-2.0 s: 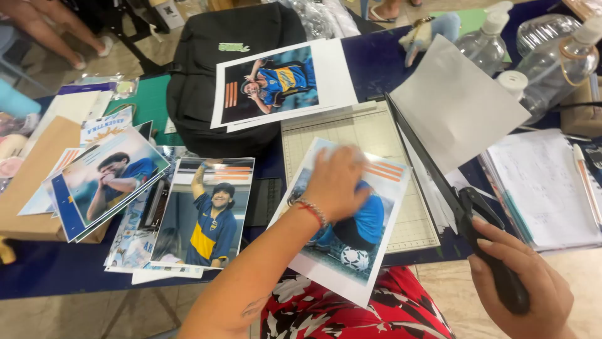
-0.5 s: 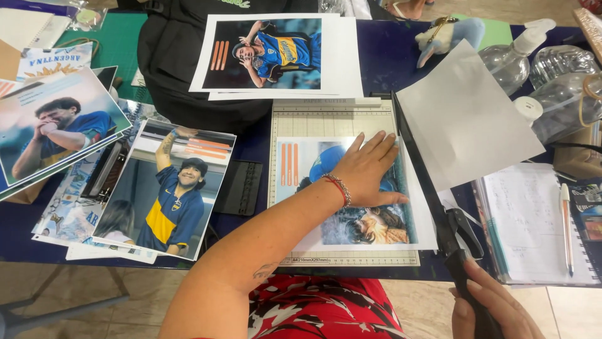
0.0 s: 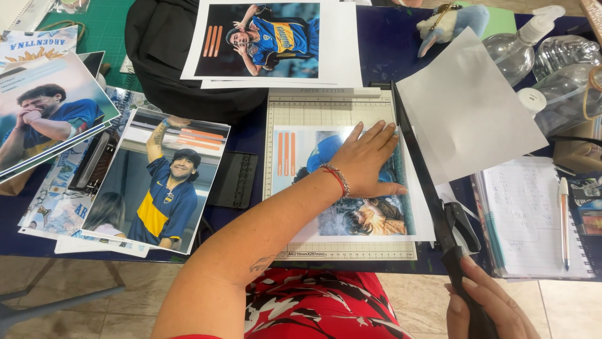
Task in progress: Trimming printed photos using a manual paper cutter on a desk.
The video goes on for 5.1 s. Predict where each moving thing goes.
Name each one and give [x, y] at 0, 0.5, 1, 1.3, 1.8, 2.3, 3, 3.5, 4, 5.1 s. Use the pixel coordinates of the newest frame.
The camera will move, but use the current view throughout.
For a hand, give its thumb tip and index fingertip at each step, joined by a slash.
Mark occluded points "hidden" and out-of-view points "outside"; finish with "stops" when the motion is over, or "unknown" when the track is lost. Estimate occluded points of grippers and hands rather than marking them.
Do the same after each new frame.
photo of crouching footballer with child and ball: [350, 184] [349, 183] [348, 182] [348, 183] [348, 182] [347, 183] [342, 182] [338, 185] [318, 196] [354, 186]
black paper cutter blade arm with handle: [439, 218] [437, 217] [435, 217] [435, 215] [435, 214] [434, 214] [424, 218] [413, 213] [443, 225] [448, 223]
left hand: [406, 191]/[399, 135] [406, 192]/[398, 135] [406, 191]/[398, 136] [411, 207]/[397, 141] [403, 224]/[395, 150] [403, 225]/[396, 150] [400, 227]/[393, 153] [402, 230]/[394, 154] [382, 202]/[347, 139] [399, 189]/[393, 146]
right hand: [457, 293]/[465, 283] [454, 293]/[462, 284] [452, 293]/[461, 283] [451, 292]/[461, 284] [450, 295]/[464, 284] [449, 294]/[463, 284] [429, 299]/[441, 292] [412, 306]/[428, 295] [453, 292]/[470, 281] [460, 285]/[472, 277]

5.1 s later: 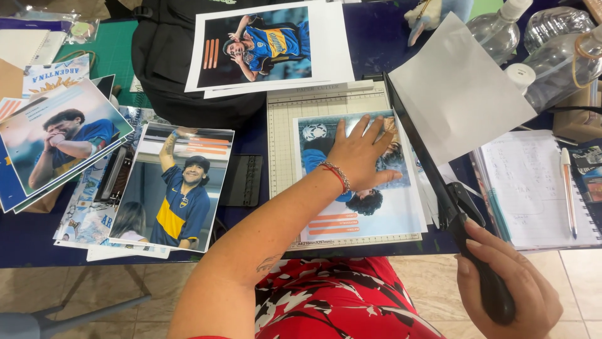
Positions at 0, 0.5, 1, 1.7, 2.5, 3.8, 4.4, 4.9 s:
black paper cutter blade arm with handle: [445, 198] [444, 195] [442, 195] [440, 197] [438, 197] [437, 197] [425, 197] [421, 193]
left hand: [401, 174]/[392, 134] [401, 172]/[392, 131] [401, 171]/[393, 129] [401, 175]/[390, 130] [399, 182]/[391, 130] [403, 185]/[392, 127] [404, 187]/[394, 125] [404, 197]/[395, 124]
right hand: [461, 255]/[472, 246] [459, 254]/[471, 247] [459, 255]/[469, 248] [456, 258]/[468, 250] [459, 259]/[468, 252] [455, 265]/[466, 255] [434, 281]/[447, 268] [428, 284]/[443, 270]

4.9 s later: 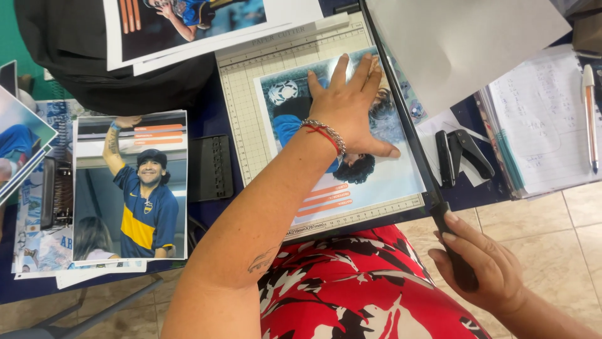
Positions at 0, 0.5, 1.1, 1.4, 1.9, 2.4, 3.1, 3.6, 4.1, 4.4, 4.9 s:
photo of crouching footballer with child and ball: [336, 133] [335, 133] [327, 167] [285, 192] [331, 150] [344, 143] [345, 138] stops
black paper cutter blade arm with handle: [418, 151] [413, 145] [444, 166] [446, 169] [456, 164] [461, 157] [453, 159] [449, 158] stops
left hand: [398, 157]/[379, 68] [400, 158]/[380, 69] [340, 146]/[323, 104] [340, 212]/[304, 160] [381, 157]/[376, 110] [397, 151]/[379, 78] [400, 146]/[379, 72] stops
right hand: [433, 251]/[449, 236] [424, 250]/[440, 236] [462, 244]/[482, 228] [464, 240]/[482, 225] [477, 234]/[503, 215] [487, 232]/[507, 203] [479, 236]/[497, 214] [473, 236]/[490, 220] stops

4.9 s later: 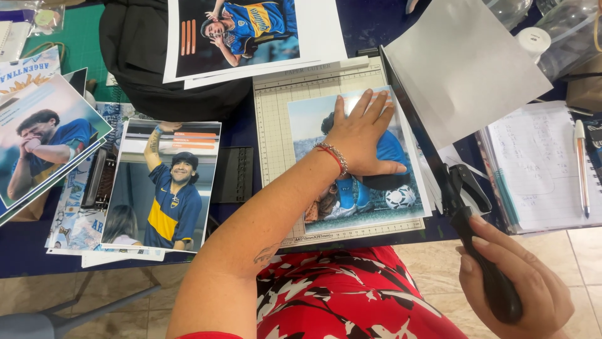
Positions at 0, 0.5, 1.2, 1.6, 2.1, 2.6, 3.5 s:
black paper cutter blade arm with handle: [445, 184] [441, 182] [438, 182] [436, 182] [437, 181] [435, 182] [432, 183]

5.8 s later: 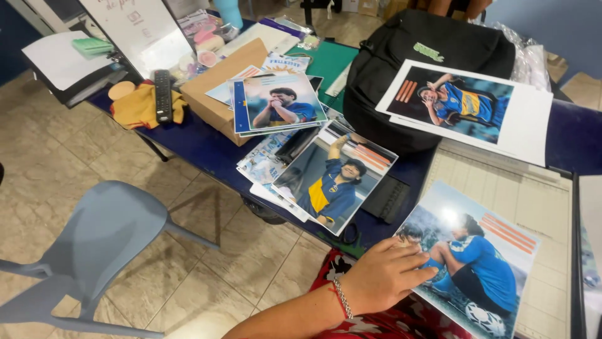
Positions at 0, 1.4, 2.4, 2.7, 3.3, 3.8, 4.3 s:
photo of crouching footballer with child and ball: [463, 256] [356, 206] [350, 194] stops
black paper cutter blade arm with handle: [577, 268] [577, 268] [577, 268] [577, 268] [595, 313] outside outside
dark photo of man in Quilmes jersey with hands at his head: [463, 105] [463, 105] [468, 104] [422, 215] [446, 244] [484, 251] [481, 239]
left hand: [418, 281]/[432, 273] [322, 243]/[323, 223] [341, 263]/[343, 237] [423, 309]/[423, 279] [438, 303]/[457, 277] [482, 319]/[488, 278] [529, 293]/[540, 227]

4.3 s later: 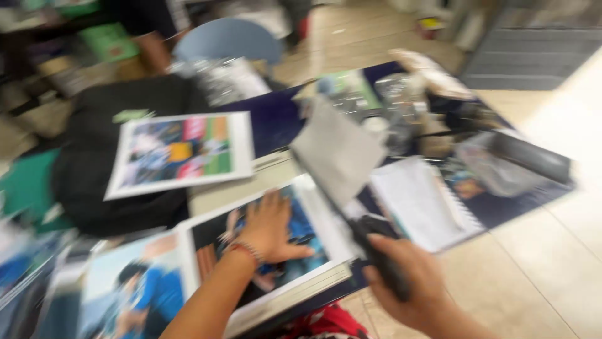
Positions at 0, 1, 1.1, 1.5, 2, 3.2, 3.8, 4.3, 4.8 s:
black paper cutter blade arm with handle: [350, 222] [322, 228] [320, 229] [326, 234] stops
dark photo of man in Quilmes jersey with hands at his head: [266, 240] [259, 239] [260, 237] [261, 235] [259, 235] stops
left hand: [312, 252]/[289, 199] [327, 247]/[299, 189] [328, 246]/[300, 189] [330, 244]/[301, 188] [328, 245]/[300, 189] [329, 245]/[300, 188] [332, 255]/[298, 187] stops
right hand: [372, 271]/[379, 242] [382, 277]/[394, 258] [381, 282]/[393, 264] [382, 293]/[392, 276] stops

